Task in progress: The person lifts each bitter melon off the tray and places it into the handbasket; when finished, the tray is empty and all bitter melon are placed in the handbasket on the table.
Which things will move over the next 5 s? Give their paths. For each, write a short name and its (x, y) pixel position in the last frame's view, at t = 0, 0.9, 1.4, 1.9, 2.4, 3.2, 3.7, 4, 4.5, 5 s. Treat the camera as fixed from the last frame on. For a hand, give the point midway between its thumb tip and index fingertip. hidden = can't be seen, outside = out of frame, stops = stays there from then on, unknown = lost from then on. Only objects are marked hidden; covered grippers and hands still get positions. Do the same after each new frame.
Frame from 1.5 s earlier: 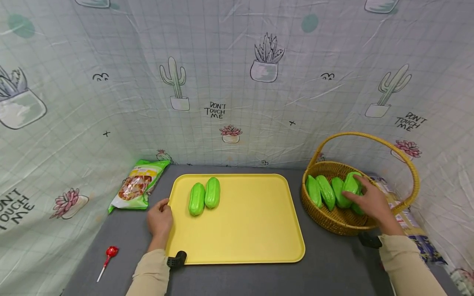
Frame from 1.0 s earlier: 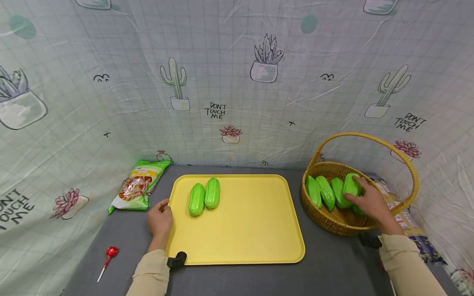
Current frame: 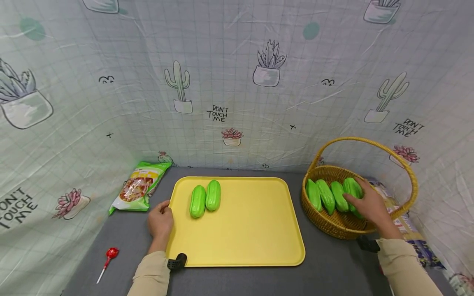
right hand: (348, 185) (334, 175) (323, 175) (311, 176) (302, 176) (280, 179) (268, 181) (261, 182) (245, 186) (230, 189)

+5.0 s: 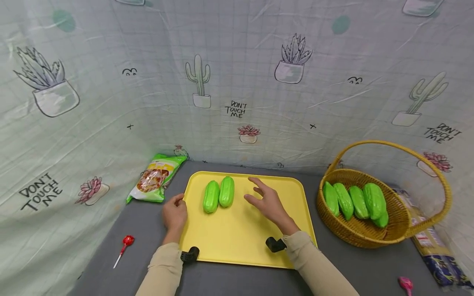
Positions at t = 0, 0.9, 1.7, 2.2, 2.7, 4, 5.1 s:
green bitter melon: (227, 192) (227, 192) (224, 190) (226, 190) (229, 190) (263, 180) (312, 182)
right hand: (244, 187) (226, 187) (218, 192) (220, 192) (224, 191) (261, 182) (312, 183)

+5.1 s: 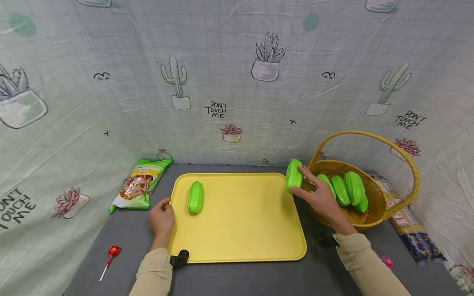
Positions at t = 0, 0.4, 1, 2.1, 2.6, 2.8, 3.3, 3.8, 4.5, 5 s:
green bitter melon: (294, 176) (302, 177) (327, 180) (336, 186) stops
right hand: (294, 177) (303, 178) (330, 178) (336, 186) (336, 186) (337, 187) (338, 184) (321, 176) (307, 176) (297, 176)

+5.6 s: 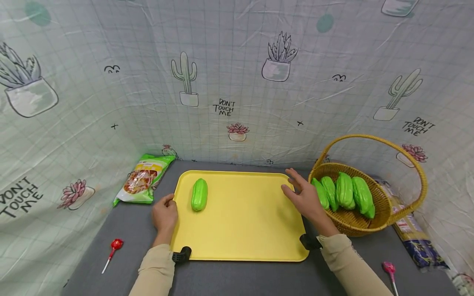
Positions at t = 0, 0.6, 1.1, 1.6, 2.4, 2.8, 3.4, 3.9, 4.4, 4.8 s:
green bitter melon: (199, 194) (199, 194) (199, 194) (199, 194) (199, 194) (198, 195) (198, 194) (197, 195) (201, 187) (208, 184)
right hand: (282, 178) (262, 176) (244, 177) (231, 178) (209, 184) (191, 192) (190, 196) (190, 197) (195, 191) (203, 189)

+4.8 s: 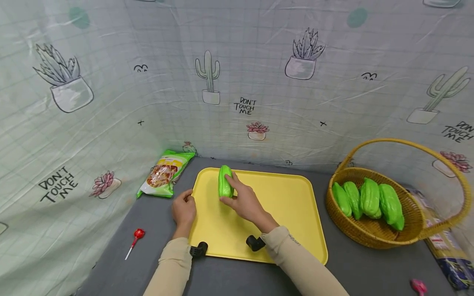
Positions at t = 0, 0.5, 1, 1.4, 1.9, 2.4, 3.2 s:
green bitter melon: (225, 183) (233, 180) (248, 178) (263, 176) (285, 177) (315, 182) (347, 190)
right hand: (221, 187) (230, 185) (244, 184) (262, 182) (284, 182) (314, 186) (346, 188)

